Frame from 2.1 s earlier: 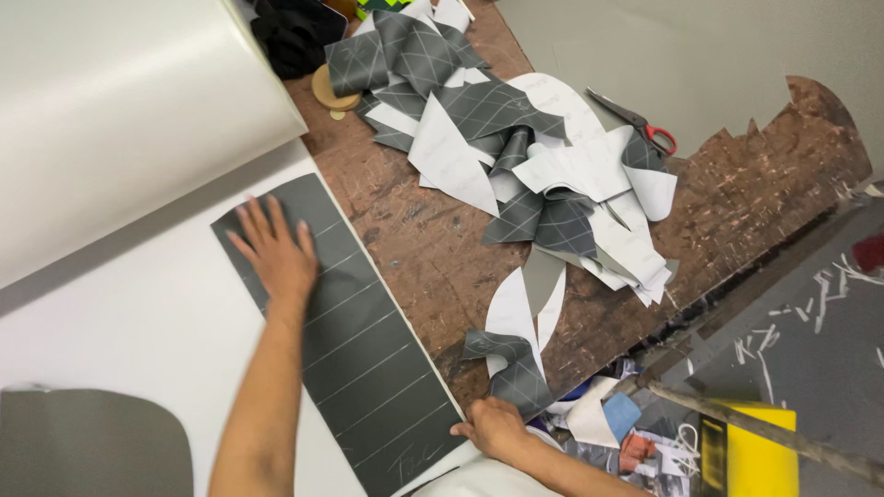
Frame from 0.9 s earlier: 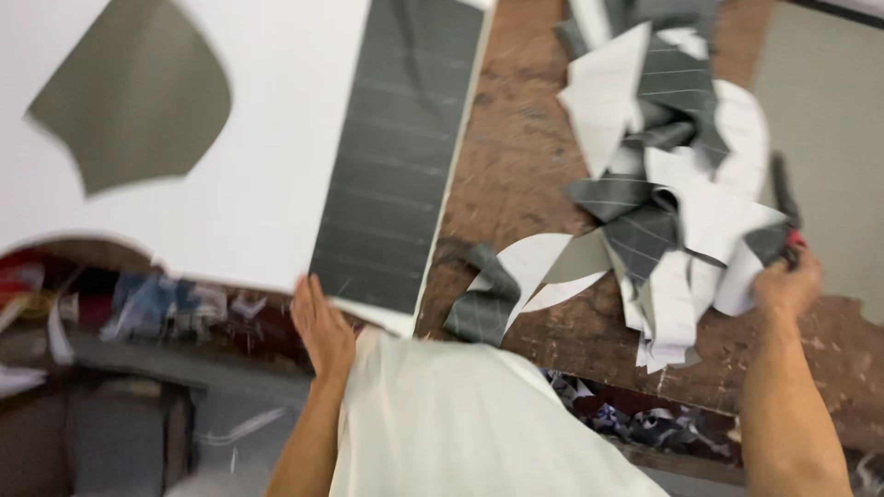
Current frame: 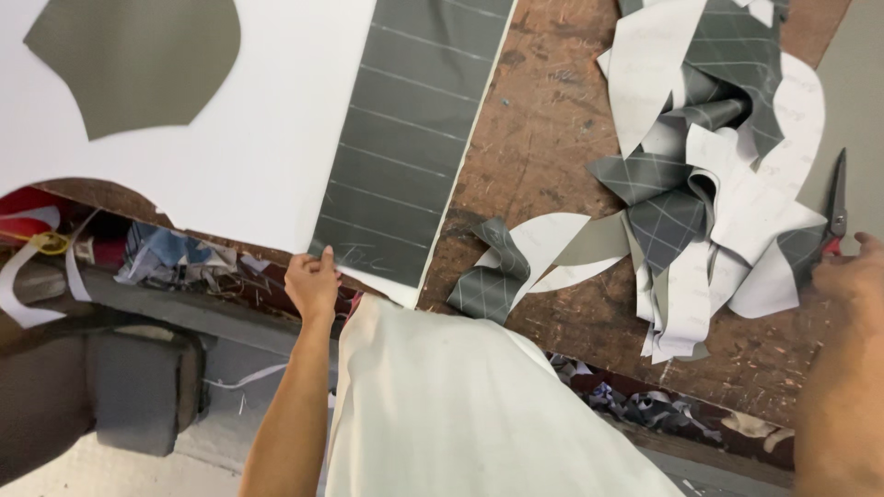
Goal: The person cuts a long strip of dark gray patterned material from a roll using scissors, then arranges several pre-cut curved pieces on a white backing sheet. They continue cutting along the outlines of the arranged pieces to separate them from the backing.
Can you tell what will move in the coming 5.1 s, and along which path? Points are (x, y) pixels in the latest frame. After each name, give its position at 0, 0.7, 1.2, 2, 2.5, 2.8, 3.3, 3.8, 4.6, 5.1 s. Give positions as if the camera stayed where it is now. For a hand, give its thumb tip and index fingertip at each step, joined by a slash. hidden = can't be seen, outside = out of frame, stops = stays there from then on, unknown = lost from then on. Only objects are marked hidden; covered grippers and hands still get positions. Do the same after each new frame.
red and black handled scissors: (836, 221) (843, 301) (705, 338) (509, 284) (352, 338) (314, 311) (300, 293) (306, 252) (322, 180) (361, 33)
dark gray panel with chalk lines: (412, 124) (412, 113) (419, 103) (413, 127) stops
left hand: (330, 247)/(321, 258) (434, 110)/(440, 70) outside (311, 242)/(301, 221) (302, 242)/(299, 237) (302, 241)/(300, 235) (306, 249)/(303, 234) (307, 249)/(306, 234) (302, 257)/(330, 241) (293, 261)/(328, 242)
right hand: (813, 248)/(843, 236) (796, 331)/(829, 315) (640, 352)/(656, 337) (500, 331)/(507, 312) (352, 381)/(364, 366) (293, 354)/(312, 341) (270, 320)/(294, 319) (285, 278)/(304, 280) (305, 197)/(323, 209) (336, 45)/(361, 68)

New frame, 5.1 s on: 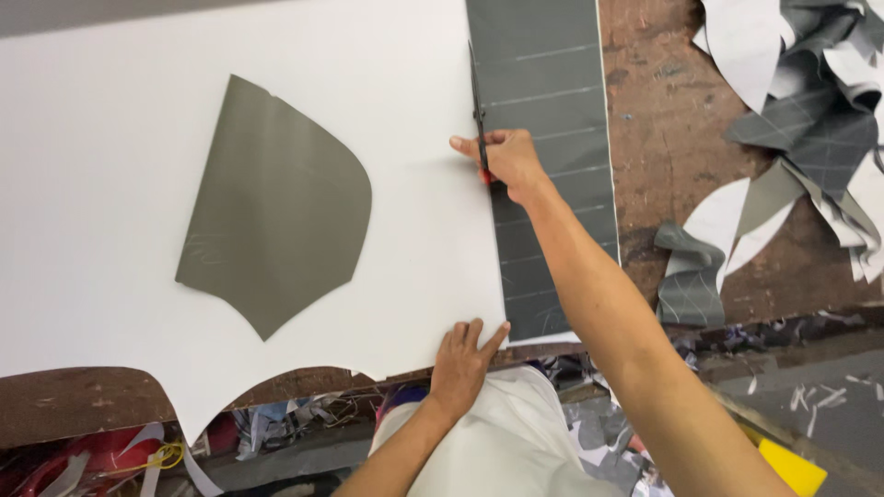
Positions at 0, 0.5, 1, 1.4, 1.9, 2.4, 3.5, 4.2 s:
red and black handled scissors: (479, 121) (485, 71) (675, 12) outside outside outside outside (688, 107)
dark gray panel with chalk lines: (547, 145) (547, 145) (549, 161) (545, 160) (545, 157) (545, 154) (551, 162) (577, 170)
left hand: (475, 356)/(504, 322) (489, 357)/(499, 329) (534, 134)/(513, 107) (583, 82)/(544, 24) unknown
right hand: (452, 143)/(472, 152) (472, 98)/(488, 111) (700, 46)/(694, 43) (687, 9)/(662, 4) (687, 6)/outside (632, 17)/(608, 8) (560, 30)/outside (687, 152)/(675, 143)

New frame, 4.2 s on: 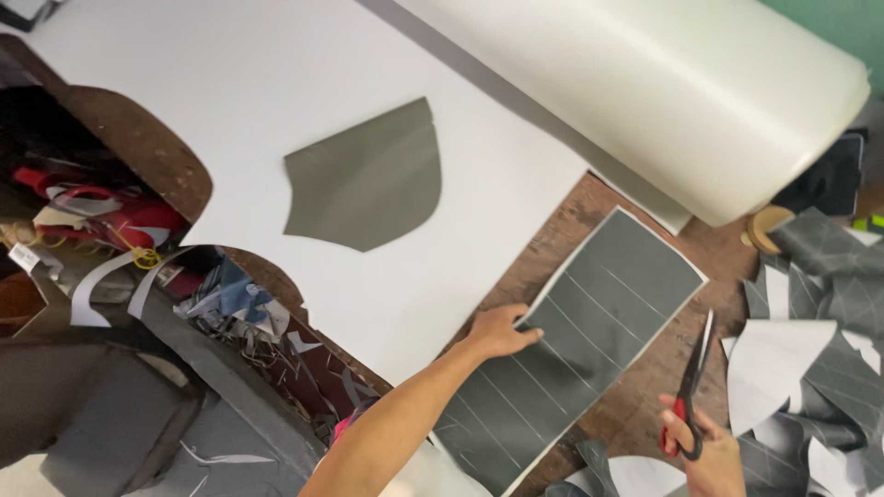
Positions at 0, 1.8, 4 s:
red and black handled scissors: (692, 387) hidden (506, 379)
left hand: (538, 337)/(529, 322) outside unknown

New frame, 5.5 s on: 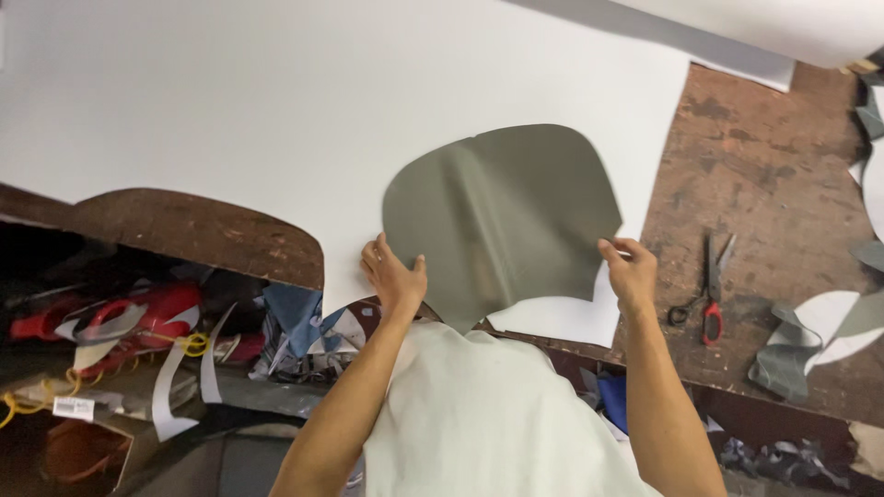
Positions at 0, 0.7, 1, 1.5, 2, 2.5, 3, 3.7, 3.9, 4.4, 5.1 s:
large olive rounded panel: (500, 221) (520, 207) (519, 206) (522, 209) (559, 219) (557, 217) (542, 219) (534, 220) (587, 219) outside (796, 152)
left hand: (420, 259)/(383, 233) (418, 179)/(411, 161) (413, 190)/(411, 175) (417, 194)/(409, 185) (462, 211)/(451, 201) (453, 210)/(447, 198) (442, 216)/(431, 206) (448, 215)/(439, 215) (538, 201)/(531, 201) outside (563, 259)/(559, 256)
right hand: (601, 239)/(607, 237) (608, 267)/(612, 263) (615, 260)/(617, 261) (618, 244)/(630, 239) (657, 248)/(665, 244) (658, 240)/(670, 237) (653, 247)/(686, 241) (718, 347)/(747, 342) (769, 377)/(801, 378) outside outside

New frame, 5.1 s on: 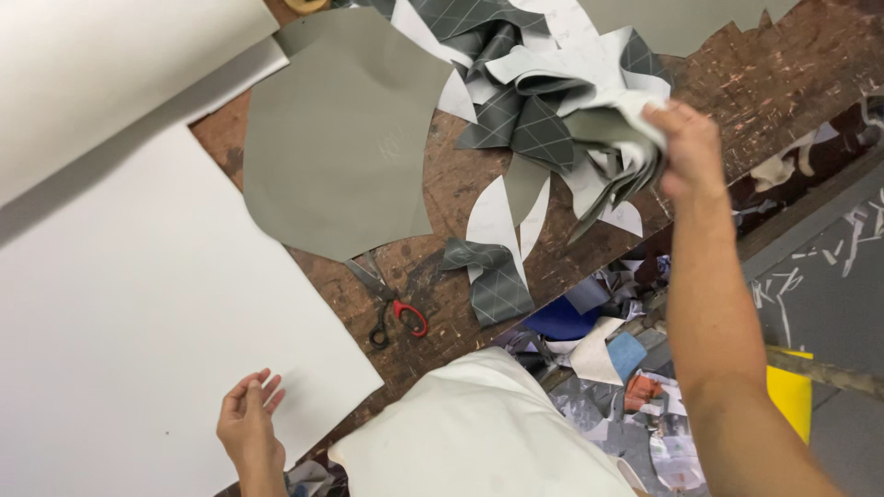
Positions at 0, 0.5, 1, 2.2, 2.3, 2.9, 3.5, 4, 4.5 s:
bunch of olive and white strips: (615, 138) (651, 41) (307, 266) (190, 302) (191, 300) (129, 335) (143, 325) stops
curved olive strip: hidden hidden hidden (58, 422) (62, 418) outside outside (219, 457) (210, 471)
left hand: (256, 381)/(260, 375) (296, 344)/(301, 335) (188, 353)/(274, 268) (72, 444)/(52, 441) (75, 445)/(55, 442) (20, 463)/outside outside/(175, 481) outside/(170, 491) outside
right hand: (648, 113)/(646, 103) outside (161, 269)/(110, 216) (191, 367)/(174, 354) (177, 389)/(162, 377) (47, 455)/outside (127, 363)/(132, 337) (376, 344)/(387, 345) (379, 353)/(394, 356)

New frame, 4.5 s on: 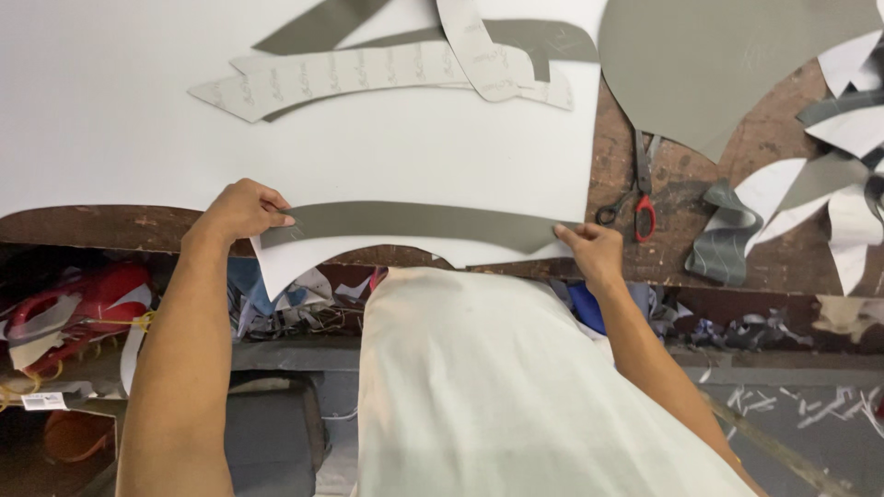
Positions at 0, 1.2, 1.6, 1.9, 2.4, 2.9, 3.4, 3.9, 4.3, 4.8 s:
curved olive strip: (359, 72) (365, 71) (369, 82) (367, 84) (423, 143) (411, 172) (432, 153) (425, 170) stops
left hand: (289, 226)/(285, 213) (289, 114)/(276, 77) (302, 143)/(272, 89) (289, 133)/(273, 103) (436, 190)/(429, 168) (336, 107)/(344, 96) (283, 157)/(282, 156) (269, 189)/(264, 185) (266, 193)/(262, 188) (271, 194)/(265, 192)
right hand: (560, 230)/(567, 241) (590, 233)/(595, 234) (538, 223)/(541, 219) (516, 215)/(518, 215) (491, 210)/(485, 199) (524, 230)/(516, 229) (555, 158)/(559, 169) (557, 182)/(559, 189) (554, 187)/(558, 196) (555, 189)/(565, 205)

